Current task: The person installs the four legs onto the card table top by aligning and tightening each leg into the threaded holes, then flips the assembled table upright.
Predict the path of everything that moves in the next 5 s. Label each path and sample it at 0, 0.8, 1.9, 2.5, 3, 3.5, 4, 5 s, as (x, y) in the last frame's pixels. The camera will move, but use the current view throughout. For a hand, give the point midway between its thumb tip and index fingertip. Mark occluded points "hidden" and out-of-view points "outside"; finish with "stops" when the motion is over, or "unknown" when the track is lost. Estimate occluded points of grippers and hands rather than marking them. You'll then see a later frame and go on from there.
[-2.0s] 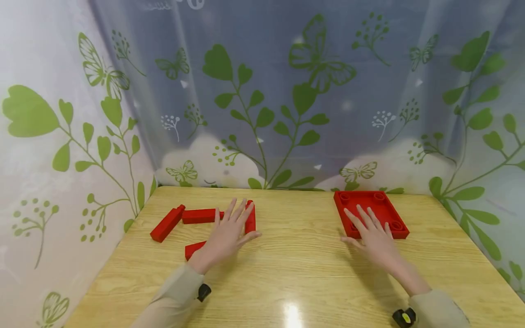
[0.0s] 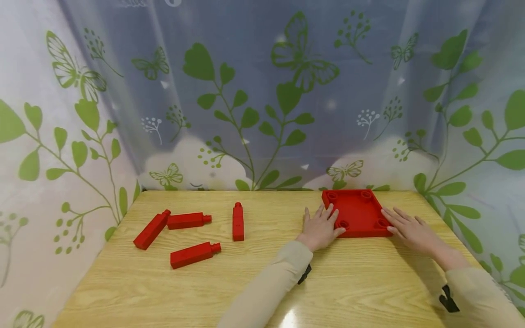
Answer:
red square table top: (357, 212) (348, 213) (328, 214) (316, 213) (308, 214) (301, 215) (292, 217) (290, 220)
right hand: (376, 217) (368, 219) (349, 221) (337, 220) (330, 221) (323, 222) (314, 224) (311, 222)

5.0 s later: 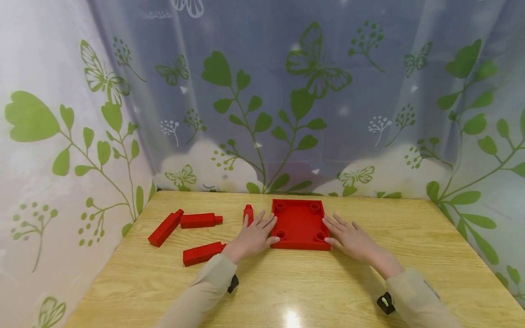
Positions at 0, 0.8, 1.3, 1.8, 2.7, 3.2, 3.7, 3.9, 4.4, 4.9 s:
red square table top: (299, 223) (297, 235) (296, 242) stops
red table leg: (248, 218) (248, 218) (248, 218) (248, 218) (248, 218) (249, 225) (250, 226) (251, 221) (254, 201) (275, 195)
left hand: (278, 225) (274, 237) (271, 244) unknown
right hand: (321, 226) (320, 239) (319, 247) (320, 241) stops

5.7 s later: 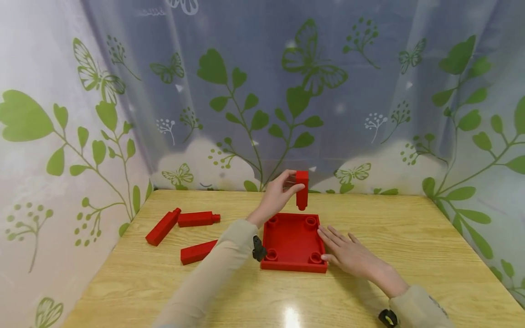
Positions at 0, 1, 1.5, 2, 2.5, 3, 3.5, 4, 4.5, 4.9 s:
red table leg: (302, 190) (313, 208) stops
left hand: (300, 180) (312, 195) (313, 196) (315, 199) (314, 199) (312, 197) (318, 197) (315, 196) stops

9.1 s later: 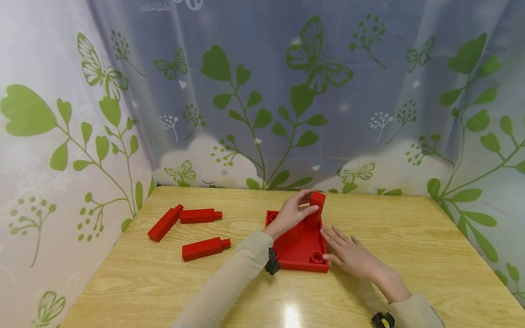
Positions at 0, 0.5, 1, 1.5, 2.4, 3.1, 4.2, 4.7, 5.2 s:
left hand: (315, 197) (318, 198) (317, 199) (316, 198) (318, 198) (309, 200) (254, 204) (228, 216) (209, 236)

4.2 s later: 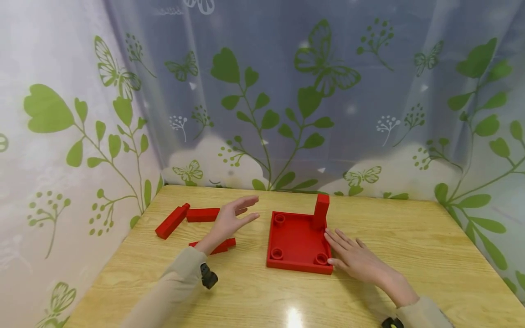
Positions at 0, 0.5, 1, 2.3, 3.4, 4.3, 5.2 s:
red table leg: (215, 246) (215, 246) (211, 246) (208, 225) (232, 202) (270, 190) (280, 205)
left hand: (260, 204) (234, 215) (215, 234) (210, 214) (236, 189) (275, 179) (286, 193)

